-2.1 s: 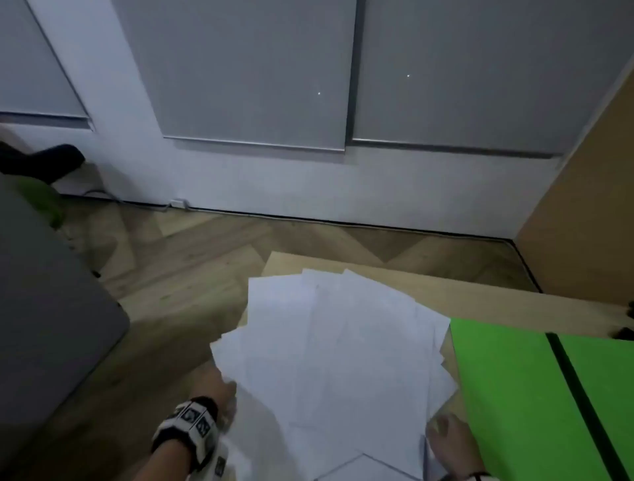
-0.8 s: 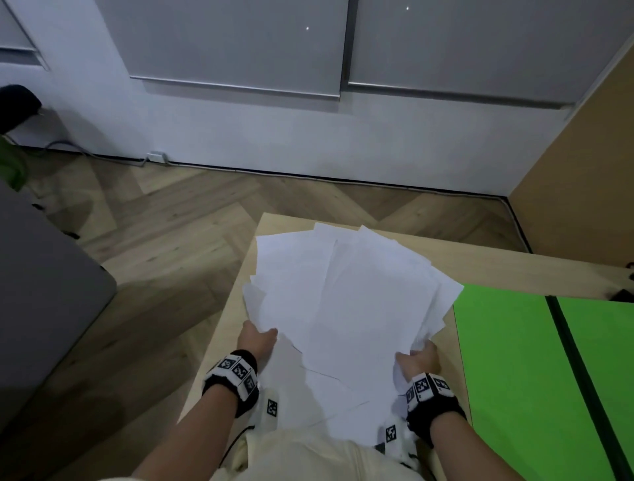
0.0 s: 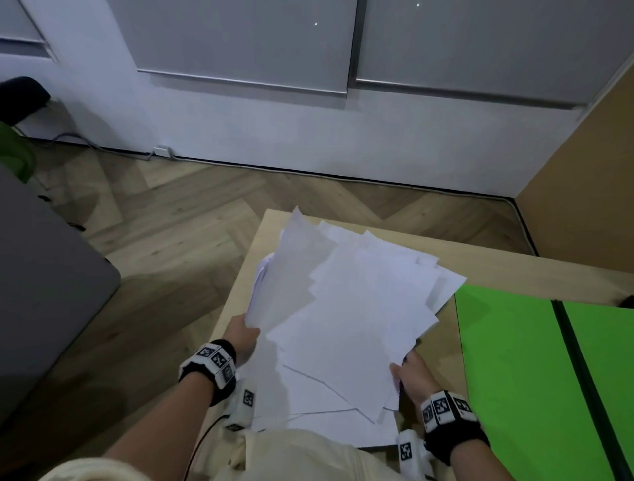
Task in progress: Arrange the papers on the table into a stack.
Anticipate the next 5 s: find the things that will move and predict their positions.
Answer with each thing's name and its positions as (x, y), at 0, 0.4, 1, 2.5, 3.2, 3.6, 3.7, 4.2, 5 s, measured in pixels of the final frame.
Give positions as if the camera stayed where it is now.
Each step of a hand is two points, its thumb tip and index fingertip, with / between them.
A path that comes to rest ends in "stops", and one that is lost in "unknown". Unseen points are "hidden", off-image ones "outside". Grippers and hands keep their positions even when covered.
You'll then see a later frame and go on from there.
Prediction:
stack of white papers: (342, 329) (331, 328) (342, 332) (362, 277) (395, 231) (376, 242) (376, 238) (378, 201) (390, 201)
left hand: (255, 331)/(260, 322) (274, 331)/(263, 328) (259, 327)/(258, 329) (300, 292)/(301, 276) (321, 270)/(317, 241) (321, 257)/(316, 235) (321, 252)/(314, 229) (319, 232)/(317, 218) (309, 220)/(333, 198)
right hand: (395, 369)/(392, 350) (377, 365)/(375, 357) (404, 346)/(407, 342) (378, 331)/(372, 332) (411, 278)/(420, 270) (412, 277)/(424, 257) (409, 271)/(420, 254) (428, 238)/(441, 244) (449, 216)/(451, 208)

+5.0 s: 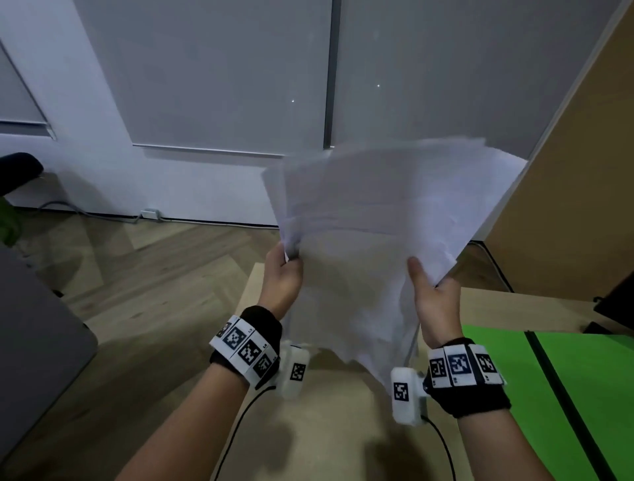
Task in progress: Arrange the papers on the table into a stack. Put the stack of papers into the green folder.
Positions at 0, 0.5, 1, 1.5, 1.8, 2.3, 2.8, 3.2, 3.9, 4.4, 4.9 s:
stack of white papers: (365, 248) (357, 275) (372, 252) (368, 298) (371, 308) (362, 313) (365, 309) (358, 315) (353, 326) (340, 311) (344, 326)
left hand: (296, 267)/(316, 247) (291, 281)/(316, 260) (307, 267)/(320, 260) (301, 214)/(315, 240) (330, 237)/(327, 250) (319, 250)/(309, 253) (337, 286)/(334, 271) (337, 274)/(319, 276) (261, 311)/(268, 291) (272, 303)/(274, 290) (291, 309)/(285, 307)
right hand: (414, 257)/(415, 251) (398, 306)/(402, 285) (415, 268)/(419, 262) (389, 312)/(397, 296) (401, 306)/(407, 304) (420, 285)/(404, 289) (427, 273)/(424, 278) (393, 298)/(403, 296) (434, 300)/(426, 298) (418, 293)/(411, 294) (408, 311)/(406, 319)

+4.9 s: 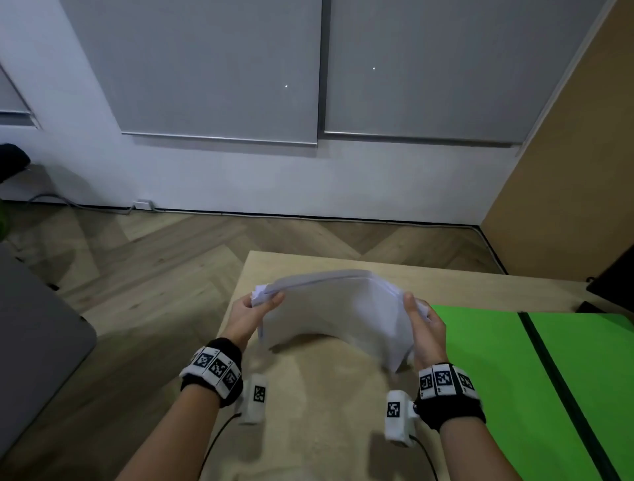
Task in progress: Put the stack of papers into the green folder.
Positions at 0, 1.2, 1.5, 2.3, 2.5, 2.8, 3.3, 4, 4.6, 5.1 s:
stack of white papers: (339, 310) (340, 310) (340, 309) (334, 318) (334, 315) (337, 295) (337, 320) (344, 302) (345, 291) (342, 291)
left hand: (285, 295)/(279, 294) (274, 272)/(271, 285) (288, 282)/(278, 277) (267, 314)/(269, 304) (273, 312)/(272, 306) (271, 299)/(272, 292) (322, 294)/(316, 267) (291, 259)/(299, 264) (301, 232)/(316, 254) (309, 229)/(317, 255)
right hand: (402, 294)/(400, 303) (413, 291)/(406, 300) (404, 296)/(412, 295) (409, 299)/(404, 300) (388, 309)/(399, 297) (397, 301)/(399, 301) (389, 283)/(380, 289) (407, 260)/(396, 257) (412, 245)/(384, 256) (381, 251)/(372, 264)

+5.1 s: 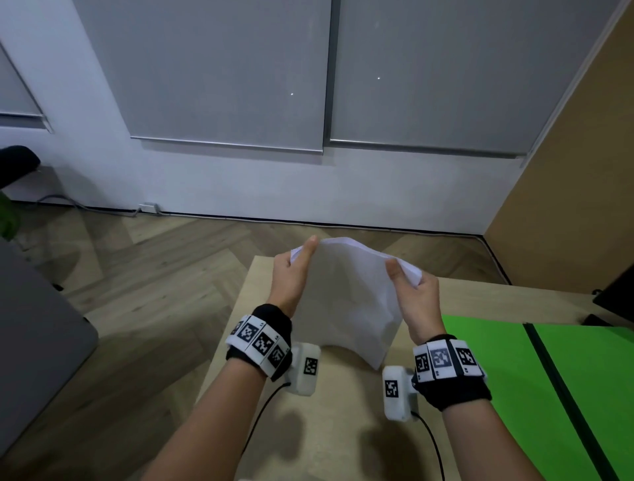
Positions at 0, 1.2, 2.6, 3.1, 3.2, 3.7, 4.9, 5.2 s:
stack of white papers: (349, 298) (352, 292) (349, 296) (344, 303) (346, 305) (348, 308) (398, 369) (479, 394)
left hand: (317, 236)/(324, 261) (327, 251)/(333, 248) (322, 296)/(321, 286) (289, 245)/(303, 264) (293, 247)/(305, 265) (322, 294)/(320, 295) (361, 328)/(366, 338) (420, 369)/(426, 374)
right hand: (388, 258)/(379, 271) (387, 265)/(387, 266) (375, 310)/(382, 301) (395, 275)/(386, 284) (396, 274)/(388, 285) (385, 281)/(390, 267) (423, 371)/(431, 365) (520, 395)/(528, 398)

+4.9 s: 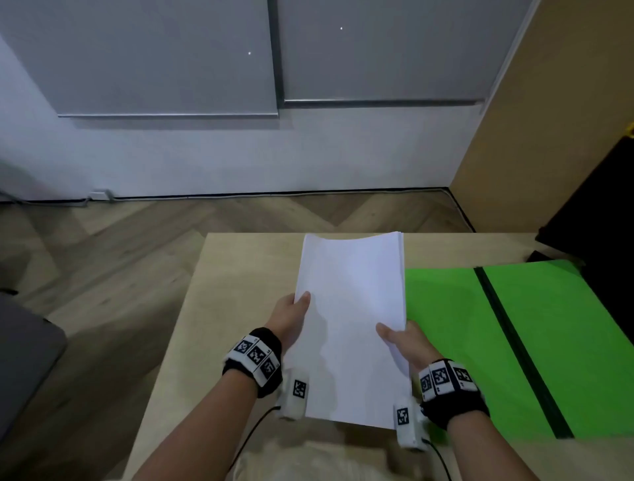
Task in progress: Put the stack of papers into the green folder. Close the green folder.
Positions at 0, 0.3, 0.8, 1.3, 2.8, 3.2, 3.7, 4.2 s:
stack of white papers: (349, 327) (429, 338) (503, 352) (507, 341) (397, 323) (400, 326) hidden hidden
green folder with black spine: (517, 345) (517, 345) (517, 345) (482, 337) (367, 321) (391, 323) (400, 323) (398, 325)
left hand: (309, 294)/(317, 302) (372, 323)/(377, 328) (420, 344)/(410, 344) (387, 319)/(382, 316) (317, 279)/(324, 278) (367, 303)/(363, 294) (374, 344)/(355, 344) (368, 345)/(361, 344)
right hand: (372, 325)/(382, 319) (463, 334)/(473, 335) (549, 363)/(560, 368) (550, 347)/(562, 352) (431, 313)/(429, 305) (439, 318)/(447, 314) (460, 318)/(456, 302) (466, 350)/(461, 349)

